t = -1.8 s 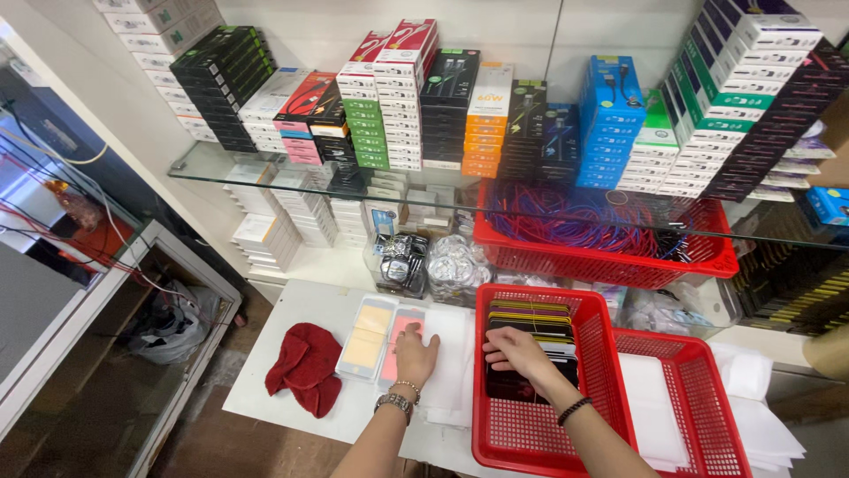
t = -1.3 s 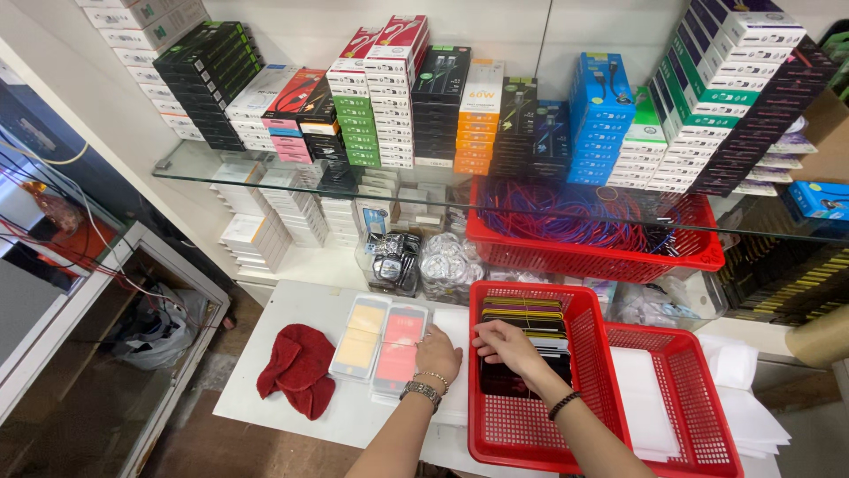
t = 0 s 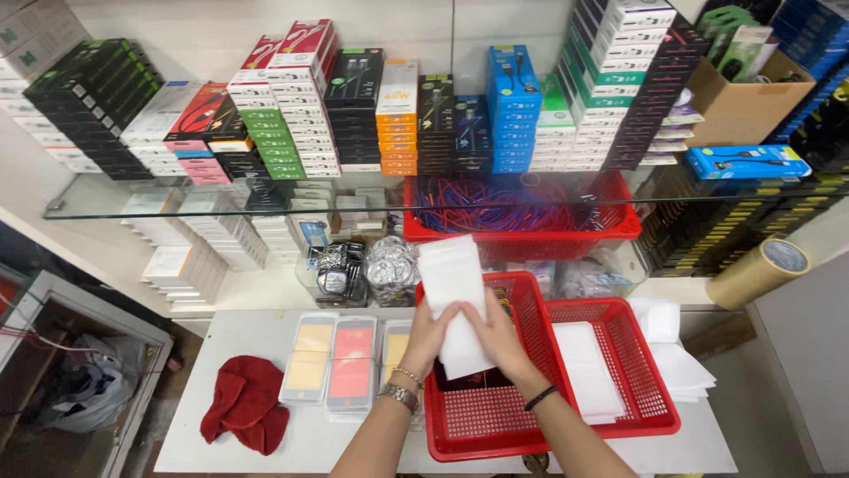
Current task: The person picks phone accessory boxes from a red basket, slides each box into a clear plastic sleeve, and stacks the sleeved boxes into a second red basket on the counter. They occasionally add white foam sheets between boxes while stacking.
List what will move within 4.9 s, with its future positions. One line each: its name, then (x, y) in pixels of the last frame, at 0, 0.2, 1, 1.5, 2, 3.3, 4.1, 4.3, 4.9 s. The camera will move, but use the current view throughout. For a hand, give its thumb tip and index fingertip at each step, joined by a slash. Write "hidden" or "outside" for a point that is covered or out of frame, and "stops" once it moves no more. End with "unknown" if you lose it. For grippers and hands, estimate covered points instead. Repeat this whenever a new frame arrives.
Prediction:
stack of white foam sleeves: (456, 303) (554, 312) (587, 371) stops
loose white foam sheet: hidden hidden hidden (562, 288) (569, 282) hidden hidden hidden (631, 342)
bundle of pink sleeved screen protectors: (352, 361) (352, 361) (352, 361) (352, 361) (352, 361) (354, 362) (354, 338) (376, 339) (416, 340)
left hand: (458, 304)/(455, 292) (517, 316)/(506, 300) (393, 320)/(374, 303) (417, 315)/(398, 294) (555, 381)/(559, 373) (386, 361)/(336, 341) (370, 325)/(388, 320) (401, 325)/(398, 313) (431, 355)/(432, 310)
right hand: (465, 306)/(467, 293) (555, 312)/(552, 301) (480, 296)/(482, 273) (568, 267)/(581, 257) (567, 291)/(571, 278) (524, 300)/(523, 292) (391, 336)/(394, 300) (404, 337)/(408, 323) (455, 284)/(459, 290)

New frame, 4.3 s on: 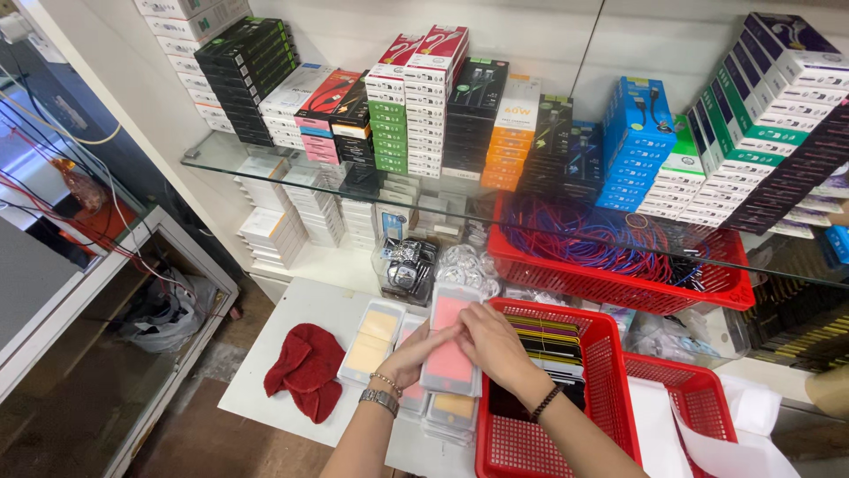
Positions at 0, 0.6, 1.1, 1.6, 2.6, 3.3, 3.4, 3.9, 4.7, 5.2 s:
bundle of pink sleeved screen protectors: (452, 340) (506, 352) (439, 330) (441, 368) stops
orange screen protector: hidden hidden hidden (431, 325) (576, 340) (548, 360) (548, 361) (557, 366) stops
orange screen protector: hidden hidden hidden hidden hidden hidden hidden (394, 342) (489, 355) (537, 304)
white foam sleeve: hidden hidden hidden (443, 320) (499, 359) (465, 381) (466, 391) (466, 391) (466, 391) hidden
white foam sleeve: hidden hidden hidden hidden hidden hidden hidden (396, 343) (492, 356) (492, 366)
left hand: (456, 330)/(453, 317) (481, 367)/(488, 323) (429, 335)/(417, 319) (426, 315)/(426, 307) (477, 325)/(480, 324) (454, 351)/(441, 336) (455, 351)/(437, 322) (408, 327)/(384, 319) (493, 341)/(491, 344) (490, 340)/(492, 347)
right hand: (458, 342)/(465, 330) (518, 304)/(520, 311) (599, 223)/(604, 214) (492, 319)/(494, 299) (593, 303)/(595, 293) (533, 340)/(543, 318) (535, 344)/(544, 323) (501, 348)/(501, 336) (519, 322)/(515, 322) (569, 286)/(583, 267)

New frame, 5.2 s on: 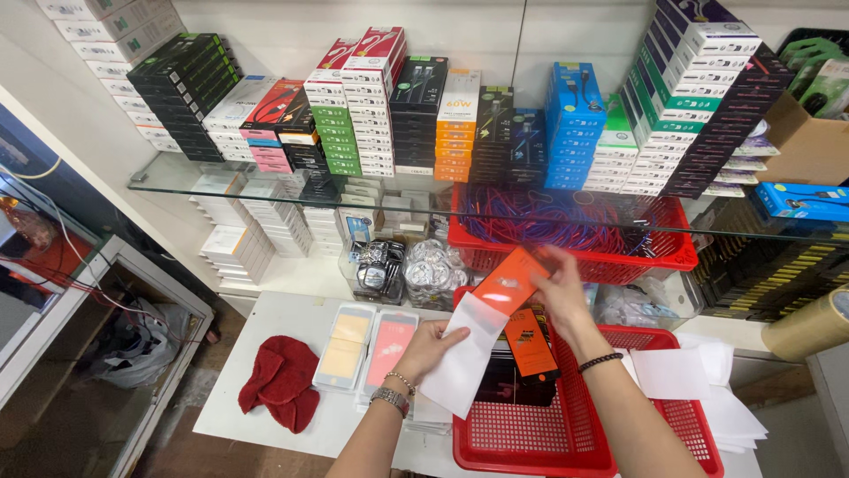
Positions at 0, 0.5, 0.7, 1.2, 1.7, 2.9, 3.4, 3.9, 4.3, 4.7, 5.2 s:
orange screen protector: (504, 289) (534, 343) (530, 344) (529, 345) (529, 345) hidden hidden hidden hidden hidden hidden
orange screen protector: hidden hidden hidden (401, 323) (461, 334) (526, 348) (523, 353) (523, 353) (523, 353) hidden hidden
orange screen protector: hidden hidden hidden hidden hidden hidden (396, 321) (452, 336) (530, 301) (537, 350) (535, 350)
white foam sleeve: (463, 355) (435, 370) (434, 381) (434, 381) (434, 381) hidden hidden hidden hidden hidden hidden
white foam sleeve: hidden hidden hidden (401, 323) (461, 334) (431, 380) (431, 380) (431, 380) hidden hidden hidden
white foam sleeve: hidden hidden hidden hidden hidden hidden (393, 321) (452, 337) (414, 345) (430, 379) (430, 379)
left hand: (467, 331)/(470, 338) (437, 363)/(410, 320) (409, 342)/(369, 324) (396, 300)/(389, 295) (466, 311)/(470, 311) (404, 338)/(362, 326) (393, 296)/(395, 293) (466, 321)/(463, 319) (421, 319)/(418, 319) (425, 341)/(388, 310) (389, 325)/(371, 319)
right hand: (536, 269)/(547, 249) (527, 322)/(528, 307) (521, 339)/(524, 307) (473, 319)/(477, 303) (495, 288)/(489, 284) (518, 338)/(526, 313) (501, 332)/(511, 297) (483, 309)/(479, 306) (555, 254)/(550, 248) (525, 344)/(530, 314) (509, 317)/(517, 302)

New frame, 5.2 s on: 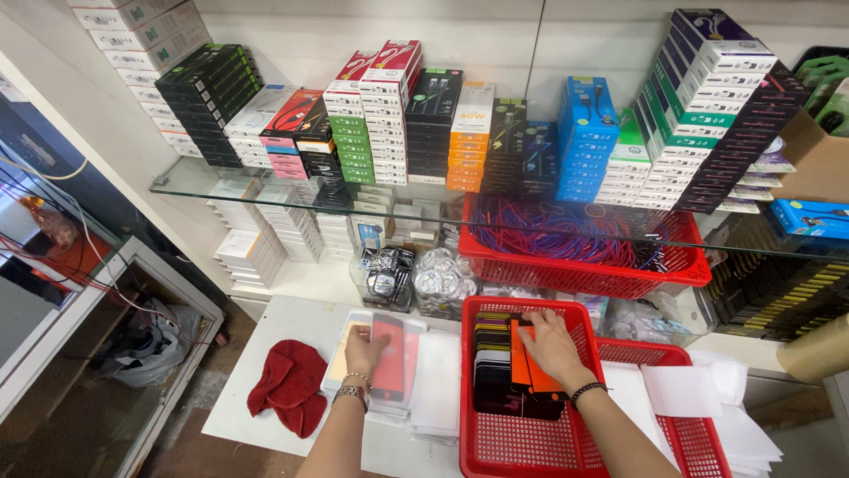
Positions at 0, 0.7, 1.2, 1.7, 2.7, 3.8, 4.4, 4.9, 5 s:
orange screen protector: (387, 356) (463, 351) (543, 284) (536, 353) (535, 359) hidden hidden hidden hidden
orange screen protector: hidden hidden hidden hidden (465, 342) (539, 368) (541, 360) stops
orange screen protector: hidden hidden hidden hidden hidden hidden (392, 363) (450, 327) (455, 332)
white foam sleeve: (387, 356) (467, 350) (428, 348) (436, 391) (436, 391) hidden hidden hidden hidden
white foam sleeve: hidden hidden hidden hidden (475, 341) (445, 391) stops
white foam sleeve: hidden hidden hidden hidden hidden hidden (392, 363) (449, 327) (455, 332)
left hand: (397, 332)/(378, 326) (472, 339)/(470, 338) (428, 328)/(428, 329) (407, 354)/(374, 336) (471, 337)/(463, 340) (440, 361)/(410, 338) (395, 353)/(370, 348) (448, 322)/(451, 321) (455, 328)/(455, 327)
right hand: (517, 328)/(525, 313) (498, 323)/(497, 325) (575, 280)/(592, 274) (528, 354)/(537, 324) (500, 311)/(493, 308) (539, 323)/(551, 302) (526, 362)/(538, 329) (485, 289)/(478, 288) (489, 300)/(484, 298)

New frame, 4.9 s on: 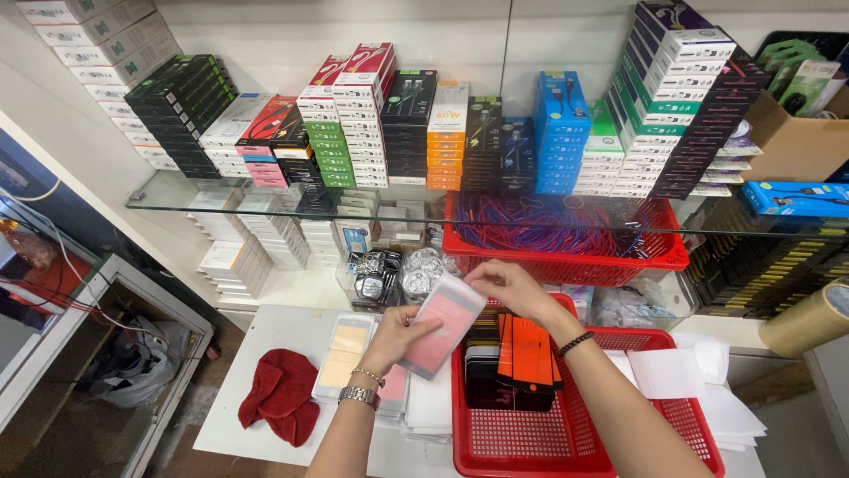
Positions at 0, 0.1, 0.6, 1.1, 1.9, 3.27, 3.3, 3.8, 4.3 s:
orange screen protector: (439, 327) (445, 331) (452, 334) (539, 359) (536, 360) hidden hidden hidden hidden
orange screen protector: hidden hidden hidden hidden (410, 329) (528, 348) stops
orange screen protector: hidden hidden hidden hidden hidden hidden hidden (389, 367) (358, 353)
white foam sleeve: (439, 327) (445, 331) (452, 334) (431, 372) (433, 385) hidden hidden hidden hidden
white foam sleeve: hidden hidden hidden hidden (410, 329) (425, 369) stops
white foam sleeve: hidden hidden hidden hidden hidden hidden hidden (389, 367) (358, 353)
left hand: (439, 322)/(441, 320) (445, 327)/(445, 326) (453, 331)/(449, 331) (432, 372)/(406, 345) (409, 316)/(410, 317) (399, 362)/(368, 347) (398, 362)/(368, 348) (386, 349)/(373, 355) (352, 331)/(347, 339)
right hand: (472, 286)/(466, 286) (477, 297)/(473, 295) (485, 301)/(485, 300) (533, 304)/(535, 290) (492, 305)/(494, 287) (513, 358)/(522, 317) (513, 355)/(522, 315) (511, 340)/(518, 311) (516, 330)/(517, 311)

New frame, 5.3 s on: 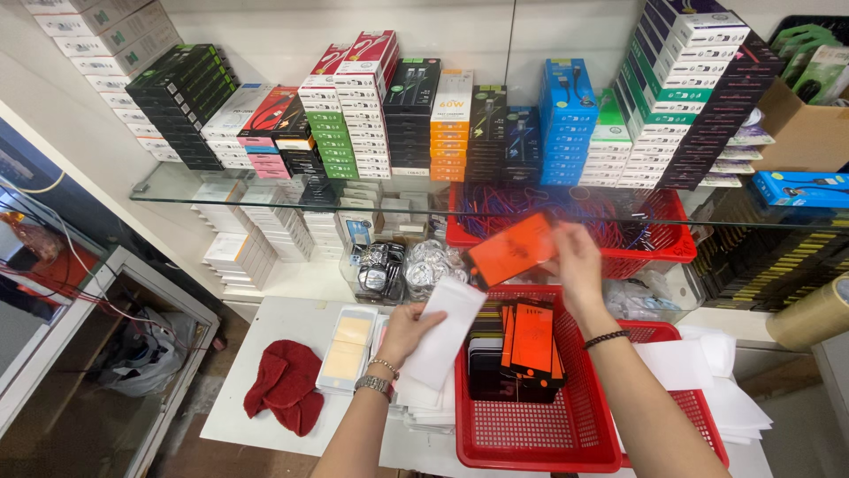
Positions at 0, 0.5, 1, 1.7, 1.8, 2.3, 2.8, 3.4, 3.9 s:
orange screen protector: (512, 250) (532, 342) (533, 350) (533, 350) (533, 350) hidden hidden hidden hidden
orange screen protector: hidden hidden (389, 362) (445, 273) (453, 281) (533, 312) (536, 350) stops
pink sleeved screen protector: hidden hidden hidden hidden hidden hidden hidden (381, 328) (453, 287)
white foam sleeve: (442, 332) (432, 374) (432, 374) (432, 374) (432, 374) hidden hidden hidden hidden
white foam sleeve: hidden hidden (388, 362) (447, 282) (454, 289) (420, 331) (435, 371) stops
left hand: (441, 315)/(441, 315) (412, 341)/(380, 324) (384, 352)/(374, 351) (442, 277)/(446, 273) (452, 285)/(457, 281) (423, 309)/(417, 307) (405, 347)/(380, 334) (387, 316)/(369, 311) (452, 285)/(458, 285)
right hand: (548, 239)/(542, 238) (525, 343)/(536, 296) (523, 336)/(534, 302) (462, 307)/(457, 300) (473, 300)/(471, 290) (549, 264)/(546, 257) (526, 339)/(531, 311) (526, 332)/(530, 310) (472, 310)/(467, 298)

